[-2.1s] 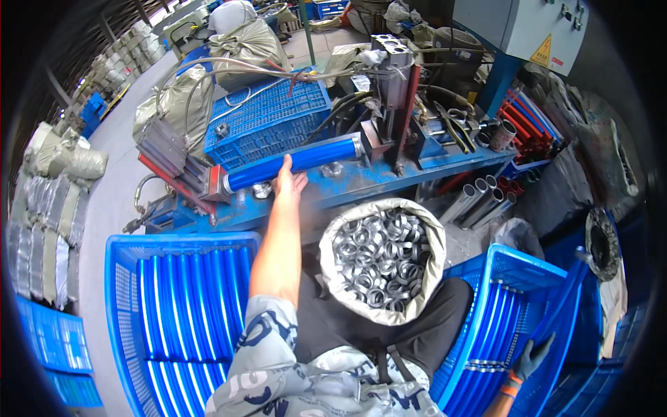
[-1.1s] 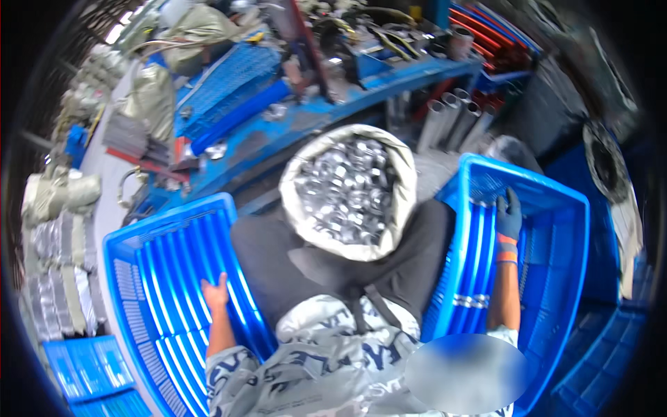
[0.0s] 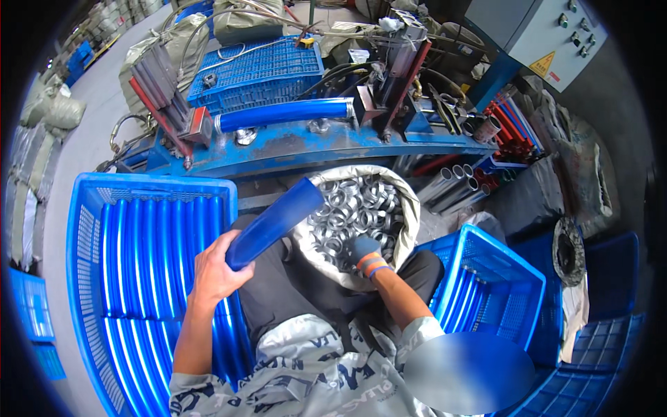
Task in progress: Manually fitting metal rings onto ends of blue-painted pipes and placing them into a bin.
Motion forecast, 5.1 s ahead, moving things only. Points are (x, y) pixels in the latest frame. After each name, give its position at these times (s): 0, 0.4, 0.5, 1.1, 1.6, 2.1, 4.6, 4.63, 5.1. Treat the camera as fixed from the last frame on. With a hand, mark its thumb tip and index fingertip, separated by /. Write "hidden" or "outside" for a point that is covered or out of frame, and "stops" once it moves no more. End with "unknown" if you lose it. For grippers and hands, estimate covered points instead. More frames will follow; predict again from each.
blue pipe: (283, 112) (283, 112) (283, 112) (283, 112) (283, 112) (283, 112) (493, 311) (490, 313) (477, 311)
blue pipe: (255, 238) (270, 256) (277, 261) (269, 257) (164, 238) (257, 231) (281, 109) stops
metal ring: hidden (357, 240) (360, 239) (337, 233) (92, 179) (163, 233) hidden hidden hidden
left hand: (249, 264)/(238, 235) (256, 274)/(255, 244) (257, 277)/(261, 248) (251, 274)/(252, 244) (195, 257)/(186, 231) (226, 234)/(240, 223) (204, 161)/(199, 160) (200, 170)/(190, 169) (195, 265)/(179, 259)
right hand: (345, 250)/(353, 246) (365, 243)/(355, 241) (360, 252)/(354, 236) (337, 240)/(334, 211) (327, 204)/(328, 197) (342, 241)/(348, 201) (476, 333)/(495, 326) (474, 337)/(492, 330) (462, 328)/(476, 321)

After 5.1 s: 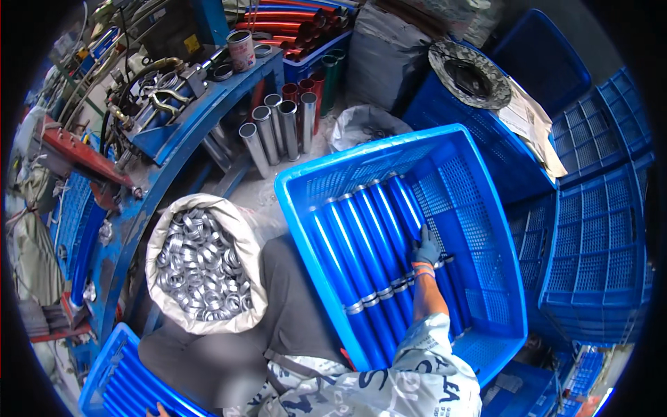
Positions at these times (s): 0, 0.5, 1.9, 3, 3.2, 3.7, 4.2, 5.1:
blue pipe: (85, 250) (85, 250) (85, 250) (85, 250) (85, 250) (85, 250) (85, 250) (155, 68)
blue pipe: hidden hidden (149, 386) outside (134, 389) (133, 391) (122, 394) (78, 258)
metal ring: hidden hidden (157, 337) hidden outside outside outside (69, 318)
metal ring: hidden hidden hidden hidden (156, 306) (146, 332) (108, 350) (105, 190)
left hand: (162, 404)/(155, 409) (175, 383)/(161, 393) (158, 404)/(138, 383) outside/(123, 406) (132, 404)/(131, 387) (131, 402)/(129, 387) (124, 415)/(123, 397) (74, 258)/(82, 255)
right hand: (412, 244)/(421, 227) (359, 186)/(358, 172) (176, 345)/(154, 306) (159, 280)/(161, 285) (151, 326)/(140, 316) (148, 357)/(130, 335) (83, 296)/(75, 275) (167, 236)/(180, 154)

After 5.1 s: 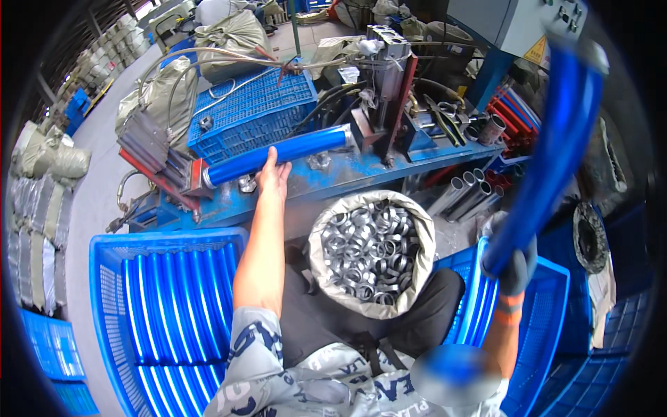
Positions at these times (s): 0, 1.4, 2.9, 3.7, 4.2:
blue pipe: (544, 172) (507, 313) hidden hidden hidden
blue pipe: hidden hidden (216, 313) (245, 278) (289, 323)
metal ring: hidden hidden hidden (377, 287) (370, 299)
left hand: (274, 150)/(276, 154) (537, 391)/(537, 393) (235, 297)/(221, 287) (254, 304)/(237, 275) (279, 335)/(288, 306)
right hand: (518, 253)/(521, 216) (500, 329)/(511, 330) (394, 265)/(399, 255) (392, 290)/(378, 277) (367, 323)/(368, 312)

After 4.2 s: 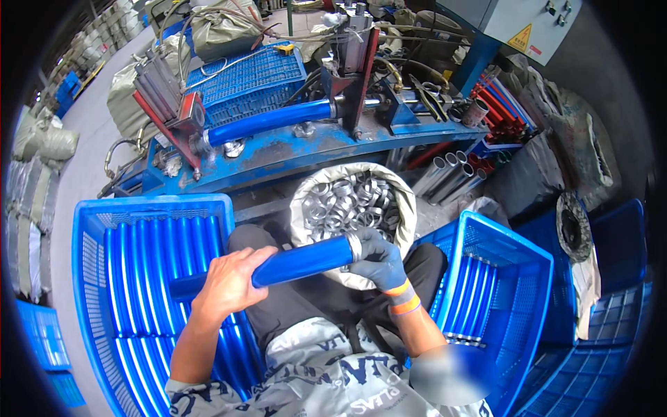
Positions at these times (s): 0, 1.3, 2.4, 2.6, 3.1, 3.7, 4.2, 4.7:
blue pipe: (271, 120) (271, 120) (271, 120) (261, 118) (305, 38) (538, 235) (525, 271) (518, 298)
blue pipe: (273, 270) (226, 239) (223, 242) (208, 237) (251, 172) (266, 119) (260, 119) (277, 117)
metal ring: (206, 138) (206, 138) (206, 138) (206, 138) outside (573, 167) (557, 224) (522, 264)
metal ring: (353, 247) (128, 192) (145, 254) (133, 259) (164, 175) (199, 135) (193, 136) hidden
metal ring: hidden hidden (298, 212) (272, 199) (334, 152) (330, 100) (327, 98) hidden
left hand: (262, 285)/(273, 251) (216, 245)/(218, 225) (203, 247)/(216, 235) (182, 250)/(202, 236) (239, 175)/(245, 169) (259, 114)/(262, 124) (257, 113)/(260, 124) (243, 119)/(252, 131)
right hand: (351, 272)/(352, 260) (369, 228)/(369, 221) (316, 195)/(312, 178) (282, 122)/(287, 98) (342, 106)/(354, 66) (506, 281)/(516, 269) (503, 306)/(522, 300) (498, 328)/(517, 320)

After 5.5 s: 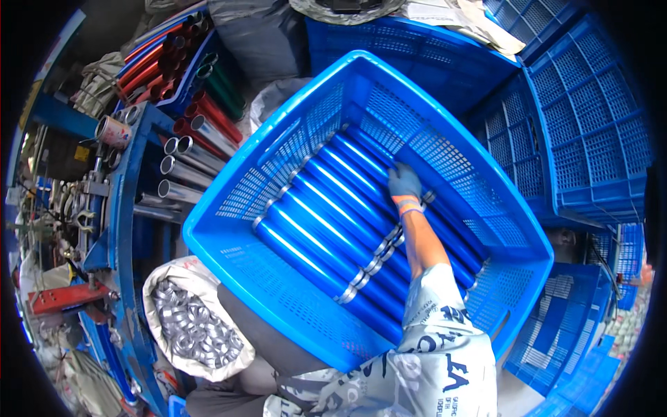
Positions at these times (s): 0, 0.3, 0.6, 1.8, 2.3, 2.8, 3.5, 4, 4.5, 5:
blue pipe: (380, 162) (396, 166) (396, 166) hidden hidden hidden hidden hidden hidden hidden
metal ring: hidden hidden hidden hidden hidden (185, 394) (184, 390) outside outside outside
metal ring: hidden hidden hidden hidden hidden hidden hidden hidden (189, 311) (178, 382)
right hand: (391, 174)/(398, 168) (437, 190)/(440, 190) (430, 193)/(434, 189) (238, 343)/(224, 332) (240, 350)/(237, 345) (183, 396)/(180, 385) (183, 392)/(164, 377) (180, 322)/(174, 317) (183, 327)/(185, 325) (179, 401)/(163, 380)

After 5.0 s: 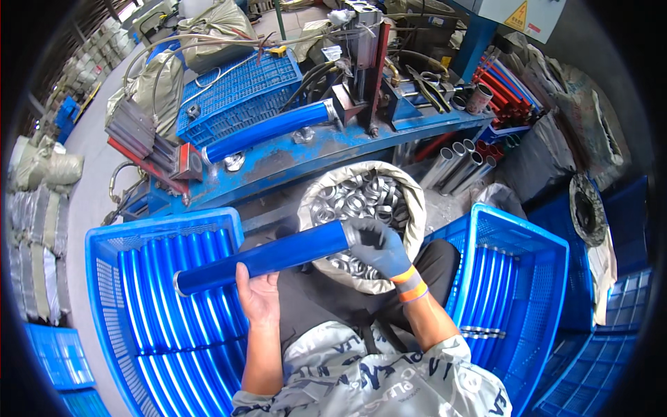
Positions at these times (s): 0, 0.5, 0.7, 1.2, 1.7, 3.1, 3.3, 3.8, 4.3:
blue pipe: (269, 129) (269, 129) (269, 129) (272, 124) (458, 84) (423, 365) (413, 363) hidden hidden
blue pipe: (266, 259) (264, 263) (260, 261) (229, 244) (262, 134) (274, 127) stops
metal ring: (205, 154) (205, 154) (205, 154) (205, 154) outside hidden hidden hidden hidden
metal ring: (178, 284) (171, 283) (172, 278) (164, 282) (187, 163) hidden hidden (213, 149) (213, 149)
metal ring: (351, 234) (355, 242) (348, 239) (286, 203) (338, 109) hidden hidden (338, 105) (338, 105)
left hand: (240, 264)/(253, 248) (246, 269)/(254, 253) (244, 264)/(253, 249) (206, 257)/(222, 241) (252, 135)/(257, 134) (234, 183)/(236, 183) (225, 206)/(222, 203) (218, 292)/(198, 289) (190, 291)/(170, 289)
right hand: (360, 248)/(358, 220) (359, 247)/(353, 221) (347, 240)/(341, 220) (294, 117)/(293, 102) (420, 168)/(437, 126) (427, 393)/(439, 384) (412, 397)/(421, 393) (465, 286)/(470, 274) (367, 265)/(368, 256)

